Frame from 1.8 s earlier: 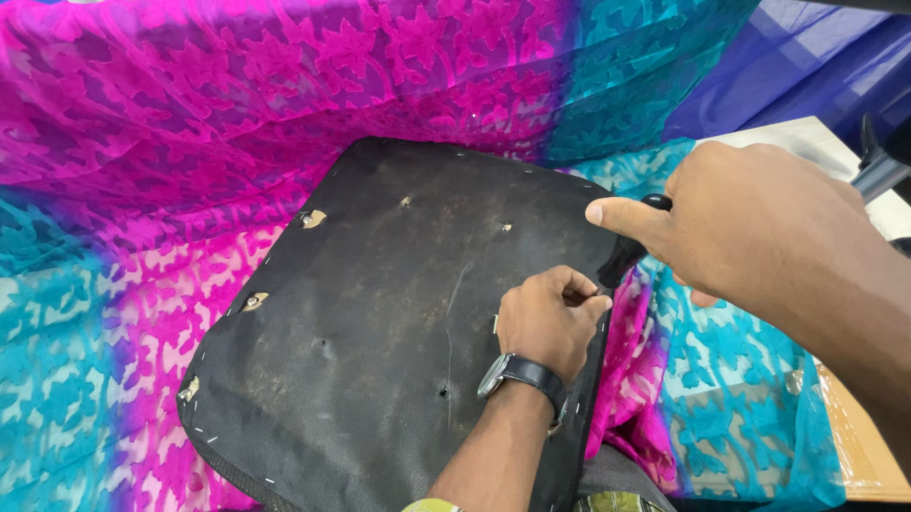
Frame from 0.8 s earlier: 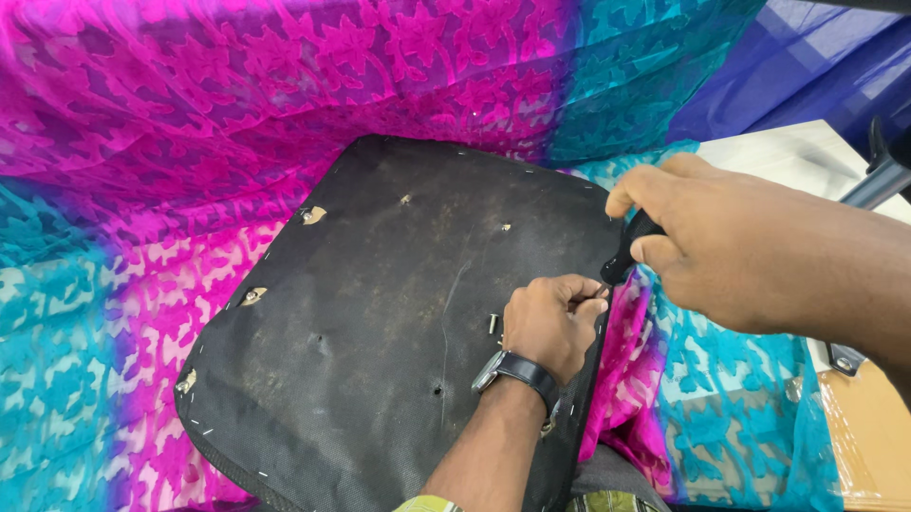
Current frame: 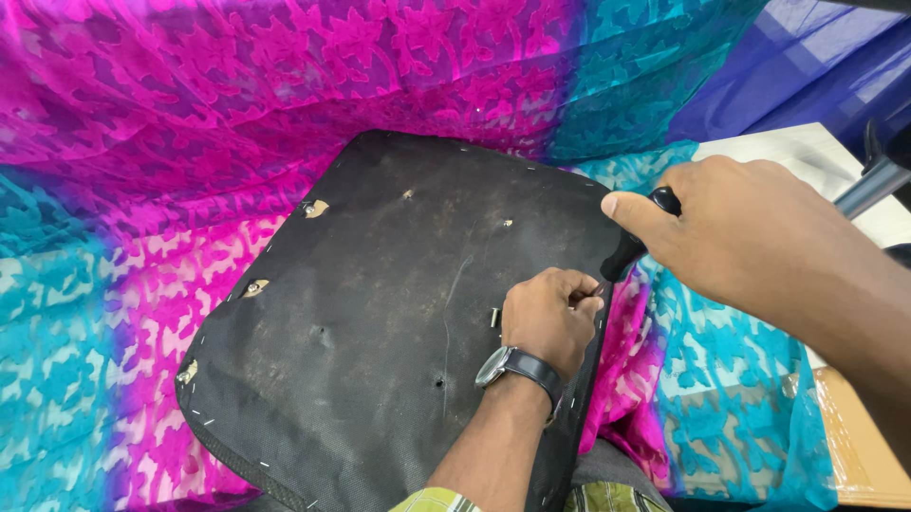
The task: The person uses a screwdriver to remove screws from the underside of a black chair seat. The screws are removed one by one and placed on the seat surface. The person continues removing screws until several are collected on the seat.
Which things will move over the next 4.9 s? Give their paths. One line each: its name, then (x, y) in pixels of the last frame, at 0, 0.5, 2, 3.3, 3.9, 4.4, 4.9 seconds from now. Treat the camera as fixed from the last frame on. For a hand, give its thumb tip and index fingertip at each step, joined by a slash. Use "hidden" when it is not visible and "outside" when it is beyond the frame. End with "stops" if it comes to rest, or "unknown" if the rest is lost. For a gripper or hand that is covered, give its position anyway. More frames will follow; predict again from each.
left hand: (593, 300)/(594, 289) (614, 295)/(589, 279) (616, 289)/(585, 279) (642, 264)/(615, 240) (651, 271)/(600, 244) (632, 273)/(632, 239) (643, 265)/(599, 239)
right hand: (620, 208)/(696, 247) (630, 211)/(717, 261) (625, 208)/(701, 238) (628, 205)/(681, 208) (614, 219)/(691, 263) (638, 223)/(628, 179) (588, 201)/(656, 207)

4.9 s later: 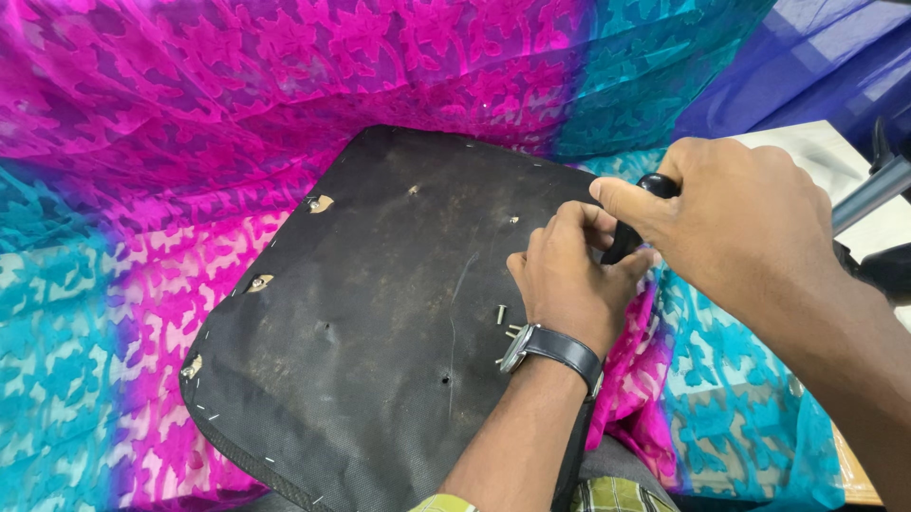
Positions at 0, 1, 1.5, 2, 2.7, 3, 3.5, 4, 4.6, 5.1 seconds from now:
black-handled screwdriver: (626, 239) (629, 246) (631, 239) (640, 237) (647, 237) (635, 245) (647, 239) (645, 239) (628, 232) (632, 244)
left hand: (654, 260)/(610, 234) (643, 261)/(616, 234) (658, 264)/(614, 215) (656, 265)/(627, 223) (664, 263)/(625, 205) (658, 268)/(620, 250) (655, 267)/(633, 225) (664, 272)/(638, 222) (640, 254)/(625, 204) (657, 267)/(622, 221)
right hand: (601, 194)/(669, 201) (622, 221)/(685, 187) (647, 209)/(702, 203) (654, 211)/(665, 178) (664, 201)/(678, 181) (632, 221)/(660, 178) (653, 206)/(709, 207) (679, 216)/(670, 177) (635, 224)/(654, 171) (640, 217)/(689, 212)

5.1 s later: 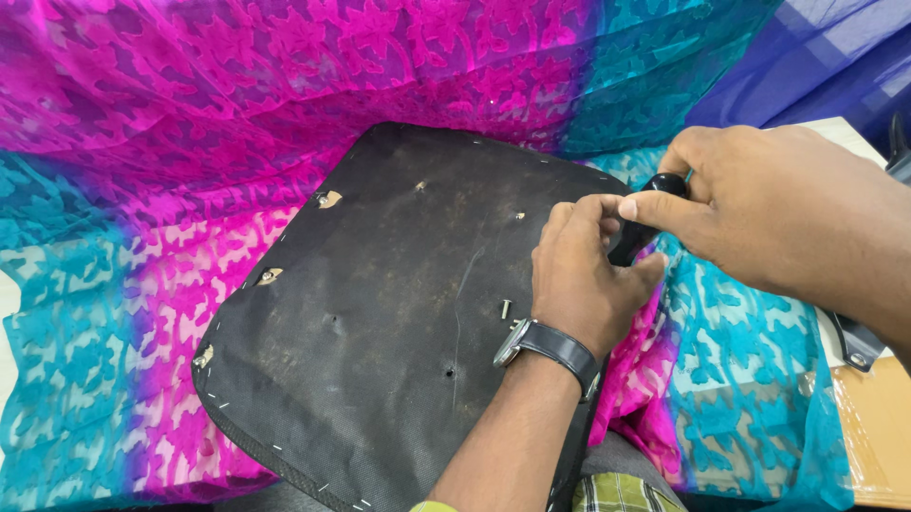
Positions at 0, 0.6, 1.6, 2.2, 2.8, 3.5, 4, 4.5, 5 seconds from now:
left hand: (658, 261)/(623, 216) (653, 259)/(619, 219) (639, 250)/(610, 202) (647, 249)/(614, 192) (648, 245)/(614, 197) (657, 260)/(617, 218) (661, 266)/(615, 241) (652, 257)/(620, 211) (651, 262)/(621, 217)
right hand: (640, 211)/(691, 205) (642, 216)/(691, 201) (632, 217)/(677, 193) (614, 215)/(610, 157) (628, 206)/(625, 171) (650, 205)/(681, 186) (651, 211)/(685, 192) (648, 207)/(680, 180) (629, 197)/(644, 164)

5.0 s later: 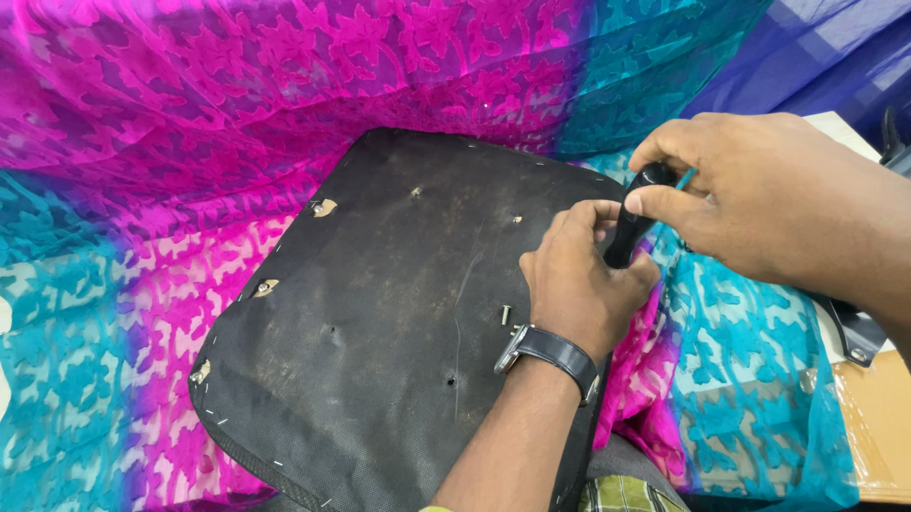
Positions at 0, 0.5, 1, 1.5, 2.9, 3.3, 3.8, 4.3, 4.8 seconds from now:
left hand: (650, 261)/(620, 217) (630, 257)/(616, 209) (655, 259)/(620, 225) (654, 269)/(614, 224) (652, 258)/(617, 216) (659, 260)/(613, 223) (636, 255)/(620, 215) (644, 256)/(611, 215) (653, 257)/(609, 218)
right hand: (627, 198)/(641, 165) (641, 208)/(633, 163) (624, 196)/(711, 197) (644, 214)/(694, 197) (628, 207)/(668, 152) (626, 213)/(696, 203) (632, 208)/(628, 164) (625, 195)/(681, 167) (631, 202)/(679, 187)

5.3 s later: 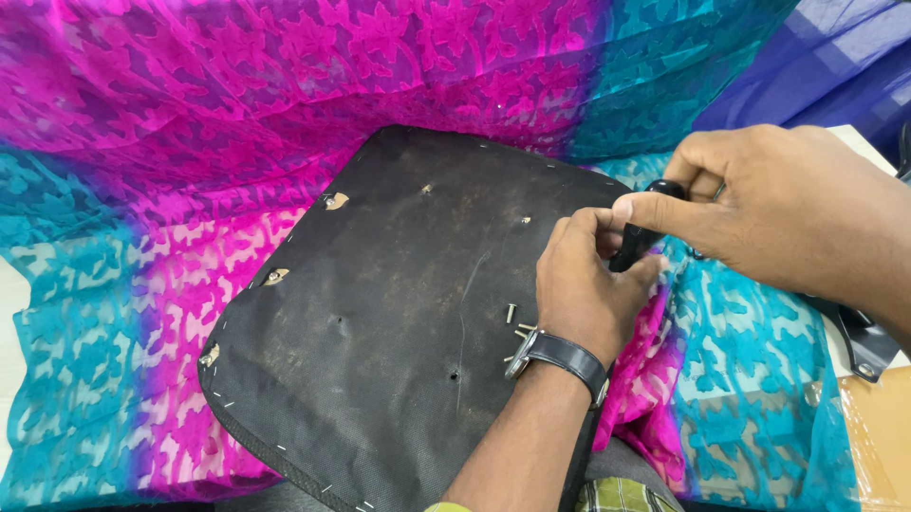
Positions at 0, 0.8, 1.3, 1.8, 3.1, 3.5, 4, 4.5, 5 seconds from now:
right hand: (649, 221)/(696, 206) (648, 217)/(647, 173) (652, 216)/(672, 182) (653, 216)/(684, 191) (629, 235)/(649, 167) (654, 221)/(693, 198) (652, 219)/(676, 189) (665, 218)/(680, 189) (643, 219)/(681, 196)

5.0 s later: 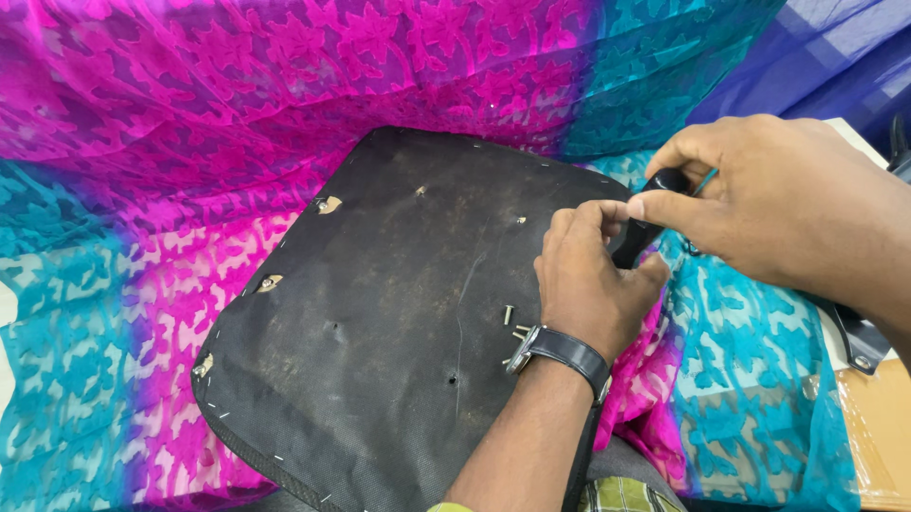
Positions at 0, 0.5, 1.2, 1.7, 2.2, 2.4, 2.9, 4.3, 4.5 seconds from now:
left hand: (654, 259)/(622, 218) (647, 257)/(634, 214) (649, 255)/(623, 210) (647, 255)/(623, 229) (650, 253)/(607, 237) (641, 252)/(612, 228) (657, 260)/(599, 222) (654, 253)/(611, 232) (652, 256)/(621, 225)
right hand: (636, 213)/(674, 189) (656, 204)/(634, 160) (665, 199)/(647, 162) (619, 202)/(619, 137) (627, 206)/(673, 195) (602, 207)/(630, 138) (621, 211)/(681, 195) (621, 212)/(665, 164) (635, 206)/(628, 164)

